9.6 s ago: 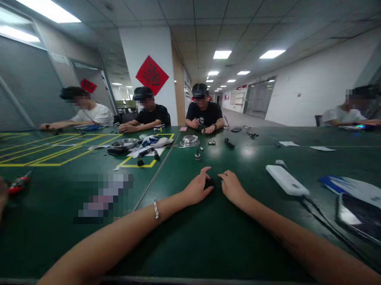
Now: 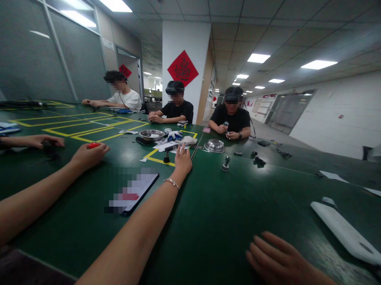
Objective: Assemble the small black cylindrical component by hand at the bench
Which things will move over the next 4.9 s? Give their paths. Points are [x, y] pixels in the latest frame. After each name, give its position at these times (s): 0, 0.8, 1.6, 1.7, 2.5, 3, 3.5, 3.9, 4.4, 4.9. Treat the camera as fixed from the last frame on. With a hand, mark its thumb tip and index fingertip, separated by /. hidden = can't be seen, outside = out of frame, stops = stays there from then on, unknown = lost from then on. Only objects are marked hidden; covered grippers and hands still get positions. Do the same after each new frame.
small black cylindrical component: hidden hidden [197, 166] [198, 171] [224, 193] [233, 204] [223, 198] [222, 200] [231, 213] [232, 218]
left hand: [189, 158]/[187, 151] [193, 159]/[195, 160] [199, 169]/[198, 165] [199, 173]/[197, 167] [221, 200]/[227, 191] [235, 217]/[233, 193] [219, 209]/[226, 194] [223, 204]/[225, 198] [234, 220]/[234, 212] [238, 227]/[236, 220]
right hand: [262, 270]/[245, 262] [244, 228]/[235, 217] [244, 225]/[234, 215] [244, 226]/[234, 215] [245, 220]/[236, 204] [243, 225]/[234, 210] [246, 227]/[240, 218] [249, 222]/[237, 215] [247, 221]/[239, 216] [246, 221]/[238, 218]

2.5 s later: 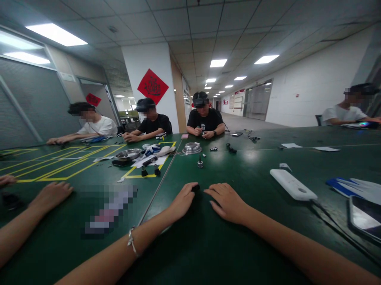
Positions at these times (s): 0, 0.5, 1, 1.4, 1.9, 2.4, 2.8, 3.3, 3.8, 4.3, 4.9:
small black cylindrical component: [195, 188] [199, 193] [194, 192] [194, 194] [199, 202] [201, 205] [201, 205] [201, 205] [201, 204] stops
left hand: [192, 194]/[199, 185] [199, 203]/[200, 185] [192, 202]/[198, 187] [195, 197]/[197, 191] [205, 207]/[205, 200] [208, 212]/[207, 206] [207, 211]/[208, 206] [207, 211]/[209, 208] [207, 211]/[203, 181] [207, 211]/[205, 183] [206, 211]/[207, 183]
right hand: [212, 203]/[204, 193] [209, 208]/[202, 198] [213, 208]/[210, 203] [216, 204]/[208, 202] [210, 203]/[204, 201] [209, 203]/[202, 203] [208, 203]/[204, 200] [208, 206]/[210, 202] [209, 202]/[212, 203] [209, 202]/[206, 201] [207, 196]/[208, 188]

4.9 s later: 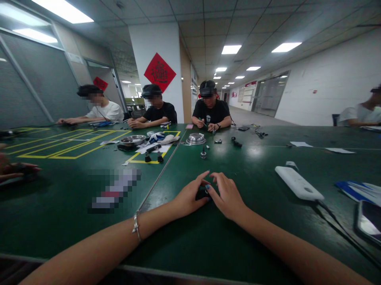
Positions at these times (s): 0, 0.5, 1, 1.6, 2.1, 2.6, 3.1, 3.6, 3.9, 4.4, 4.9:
small black cylindrical component: [160, 159] [160, 159] hidden hidden hidden [179, 162] [196, 173] [216, 182] [218, 181] [216, 181] [212, 182]
small black cylindrical component: [203, 191] [182, 167] [173, 161] [165, 156] stops
left hand: [206, 200]/[209, 173] [184, 169]/[187, 162] [166, 158]/[169, 151] [158, 158]/[158, 154] [161, 159]/[161, 158] [182, 165]/[181, 162] [202, 176]/[203, 173] [218, 188]/[220, 184] [217, 188]/[218, 185] [219, 189]/[217, 173] [219, 189]/[215, 169]
right hand: [208, 186]/[209, 178] [213, 183]/[208, 175] [214, 184]/[209, 180] [217, 183]/[212, 178] [216, 189]/[208, 186] [215, 192]/[208, 189] [215, 189]/[209, 183] [219, 184]/[216, 178] [220, 184]/[216, 180] [225, 185]/[219, 179] [219, 183]/[213, 177]

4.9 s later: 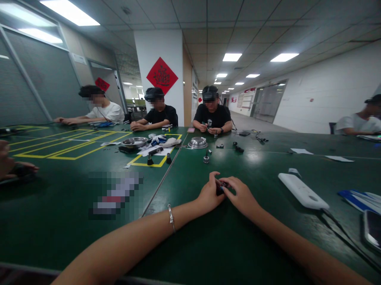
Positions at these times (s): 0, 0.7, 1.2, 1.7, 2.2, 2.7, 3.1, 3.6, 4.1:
left hand: [225, 195]/[220, 175] [225, 194]/[221, 176] [225, 194]/[222, 177] [225, 195]/[222, 177] [225, 195]/[224, 178] [225, 195]/[224, 177] [226, 197]/[225, 177] [226, 195]/[225, 175] [218, 186]/[219, 181]
right hand: [225, 188]/[219, 183] [226, 189]/[218, 182] [226, 188]/[221, 184] [226, 187]/[221, 183] [224, 187]/[221, 184] [225, 186]/[221, 180] [228, 186]/[221, 182] [224, 185]/[222, 180] [236, 178]/[230, 171]

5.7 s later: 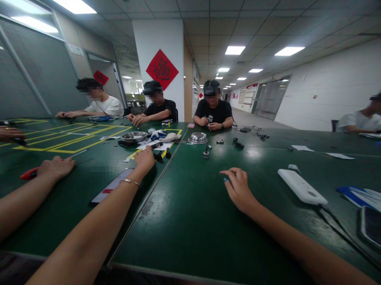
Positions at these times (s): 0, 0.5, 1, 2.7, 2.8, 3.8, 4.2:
small black cylindrical component: hidden hidden [158, 161] hidden [166, 165] [206, 178] [204, 174]
left hand: [152, 155]/[150, 150] [154, 156]/[150, 154] [157, 158]/[153, 158] unknown
right hand: [226, 180]/[220, 173] [226, 182]/[219, 176] [224, 184]/[218, 179] [223, 188]/[217, 181] [223, 189]/[217, 182] [222, 191]/[216, 181] [221, 191]/[215, 179]

